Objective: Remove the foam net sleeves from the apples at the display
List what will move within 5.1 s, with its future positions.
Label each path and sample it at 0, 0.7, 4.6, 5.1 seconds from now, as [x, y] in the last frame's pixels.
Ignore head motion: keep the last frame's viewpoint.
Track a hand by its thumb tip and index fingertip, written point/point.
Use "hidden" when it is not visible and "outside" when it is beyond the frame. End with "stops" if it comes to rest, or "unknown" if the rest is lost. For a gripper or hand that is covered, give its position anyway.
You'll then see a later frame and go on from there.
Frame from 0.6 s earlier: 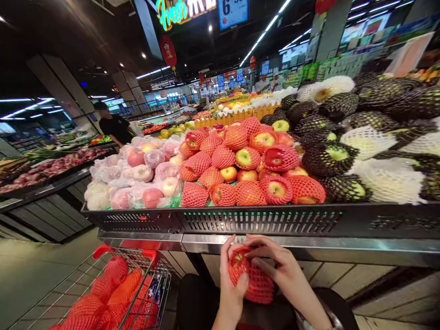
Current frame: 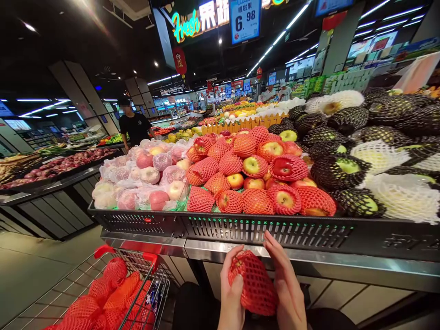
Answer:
apple in red foam net: [252, 282] [243, 277] [240, 280] [236, 278]
left hand: [239, 270]/[240, 248] [229, 282]/[220, 254] [231, 255]/[236, 254] unknown
right hand: [274, 275]/[261, 245] [255, 300]/[250, 253] [249, 279]/[232, 260] [276, 294]/[255, 239]

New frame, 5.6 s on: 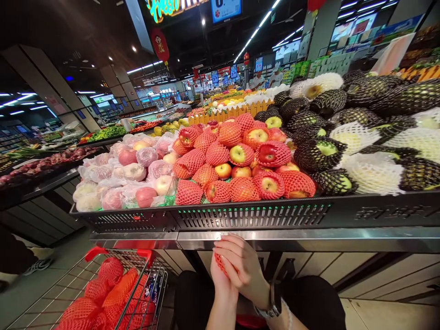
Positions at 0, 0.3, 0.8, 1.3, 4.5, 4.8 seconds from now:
apple in red foam net: [223, 263] [229, 263] [256, 245] [248, 253] hidden hidden
left hand: [217, 245]/[220, 234] [220, 243]/[226, 237] [252, 265]/[226, 224] [254, 281]/[254, 234] unknown
right hand: [225, 257]/[211, 248] [233, 258]/[219, 252] [265, 231]/[256, 226] [254, 233]/[244, 231] [242, 254]/[238, 253] [239, 253]/[236, 256]

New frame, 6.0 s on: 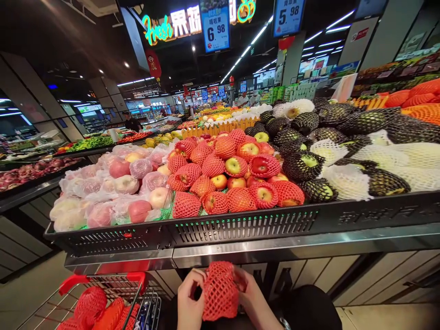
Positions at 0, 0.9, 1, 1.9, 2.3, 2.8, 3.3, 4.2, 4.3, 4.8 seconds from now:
red foam net sleeve: [220, 291] [180, 243] [175, 237] [199, 150] [200, 155] [216, 169] [223, 238] [243, 261] [243, 260] [236, 257]
red-yellow apple: [219, 182] hidden hidden [217, 181] [229, 161] [268, 164] [271, 219] [261, 243] [259, 244] [238, 257]
right hand: [221, 295]/[222, 280] [213, 177]/[211, 181] [212, 177]/[211, 180] [222, 184]/[215, 178] [233, 172]/[229, 150] [262, 180]/[273, 152] [279, 228]/[260, 203] [263, 248]/[259, 225] [262, 250]/[256, 226] [259, 264]/[263, 224]

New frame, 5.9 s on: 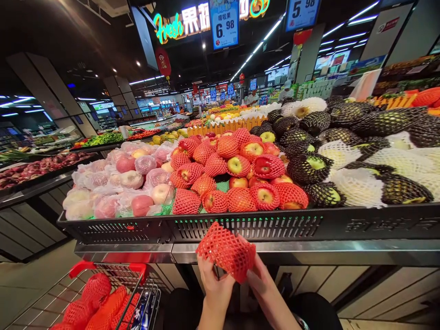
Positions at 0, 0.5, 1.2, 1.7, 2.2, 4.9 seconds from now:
red foam net sleeve: [226, 251] [241, 250] [231, 269] [232, 272] [253, 284] [243, 289]
red-yellow apple: [229, 253] [243, 250] [231, 269] [232, 273] [254, 284] [244, 289]
left hand: [229, 260]/[216, 255] [222, 269]/[224, 259] [241, 302]/[211, 244] [245, 282]/[208, 246] [260, 298]/[231, 261] [202, 304]/[198, 275]
right hand: [245, 266]/[238, 238] [246, 265]/[244, 240] [229, 287]/[235, 246] [281, 261]/[254, 230] [273, 258]/[241, 251] [263, 269]/[239, 262]

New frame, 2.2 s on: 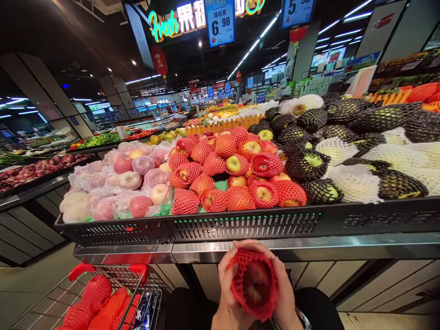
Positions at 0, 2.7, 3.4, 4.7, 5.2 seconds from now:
red foam net sleeve: [253, 282] [243, 288] [219, 263] [242, 279] [241, 272]
red-yellow apple: [254, 282] [245, 288] [219, 263] [242, 277] [243, 273]
left hand: [261, 296]/[232, 260] [203, 304]/[198, 276] [196, 253]/[220, 241] [226, 272]/[238, 254] [227, 279]/[232, 246]
right hand: [273, 256]/[241, 250] [263, 267]/[240, 261] [226, 292]/[217, 247] [250, 257]/[234, 245] [253, 263]/[237, 247]

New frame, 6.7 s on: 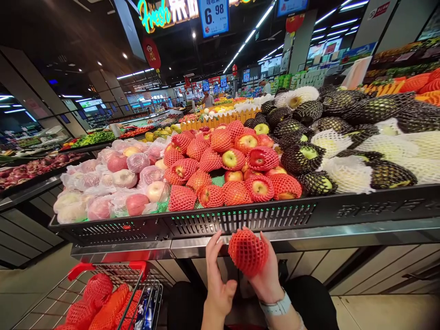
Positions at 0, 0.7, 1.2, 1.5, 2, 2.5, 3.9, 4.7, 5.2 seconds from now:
red foam net sleeve: [247, 252] [251, 252] [205, 167] [211, 162] [215, 168] [216, 173] stops
red-yellow apple: [247, 252] [252, 250] [205, 167] [211, 162] [215, 168] [216, 173] stops
red foam net sleeve: [98, 291] [98, 291] [98, 291] [98, 291] [98, 291] [98, 291] [98, 291] [90, 296] [87, 282]
left hand: [240, 290]/[226, 241] [256, 269]/[239, 232] [209, 179]/[196, 159] [214, 175]/[202, 154] [210, 180]/[219, 160] [203, 180]/[222, 165] unknown
right hand: [259, 230]/[245, 229] [309, 263]/[282, 224] [307, 244]/[292, 218] [294, 239]/[282, 221] [281, 235]/[269, 222] [276, 235]/[265, 225] unknown

